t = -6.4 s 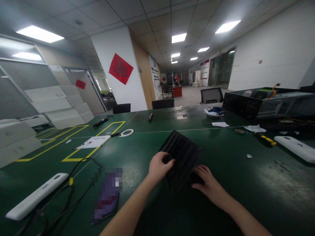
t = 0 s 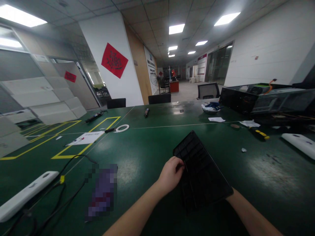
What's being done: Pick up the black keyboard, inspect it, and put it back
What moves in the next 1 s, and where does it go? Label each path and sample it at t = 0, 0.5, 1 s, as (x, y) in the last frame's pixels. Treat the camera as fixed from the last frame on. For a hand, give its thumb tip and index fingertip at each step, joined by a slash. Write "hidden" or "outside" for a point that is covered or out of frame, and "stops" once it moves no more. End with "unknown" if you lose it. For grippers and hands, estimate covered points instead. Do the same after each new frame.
black keyboard: (202, 172) (202, 171) (176, 148)
left hand: (182, 168)/(186, 168) (185, 169)/(183, 161) (168, 150)/(165, 148)

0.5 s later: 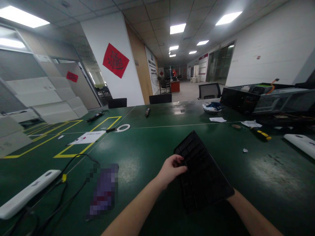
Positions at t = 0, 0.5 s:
black keyboard: (202, 172) (176, 148)
left hand: (186, 169)/(184, 161) (169, 150)/(165, 148)

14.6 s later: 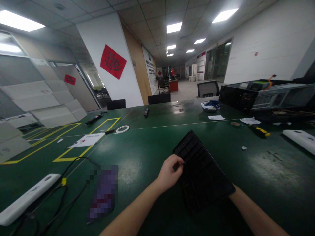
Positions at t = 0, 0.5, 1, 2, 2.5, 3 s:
black keyboard: (203, 172) (203, 172) (164, 140) (128, 143) (128, 143) hidden
black computer mouse: hidden hidden (193, 169) (227, 154) stops
left hand: (181, 166)/(184, 165) (190, 176)/(186, 162) (159, 143)/(156, 145) (98, 155)/(95, 145) (98, 156)/(98, 156) unknown

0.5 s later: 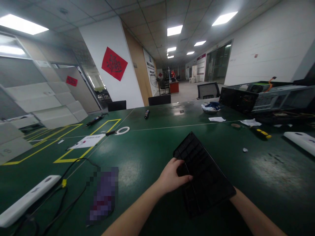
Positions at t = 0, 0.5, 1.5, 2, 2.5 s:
black keyboard: (203, 174) (165, 142) (128, 144) (128, 144) hidden
black computer mouse: hidden (194, 171) (228, 156) stops
left hand: (191, 178)/(187, 163) (159, 145)/(156, 147) (99, 157)/(95, 146) (99, 157)/(98, 157) unknown

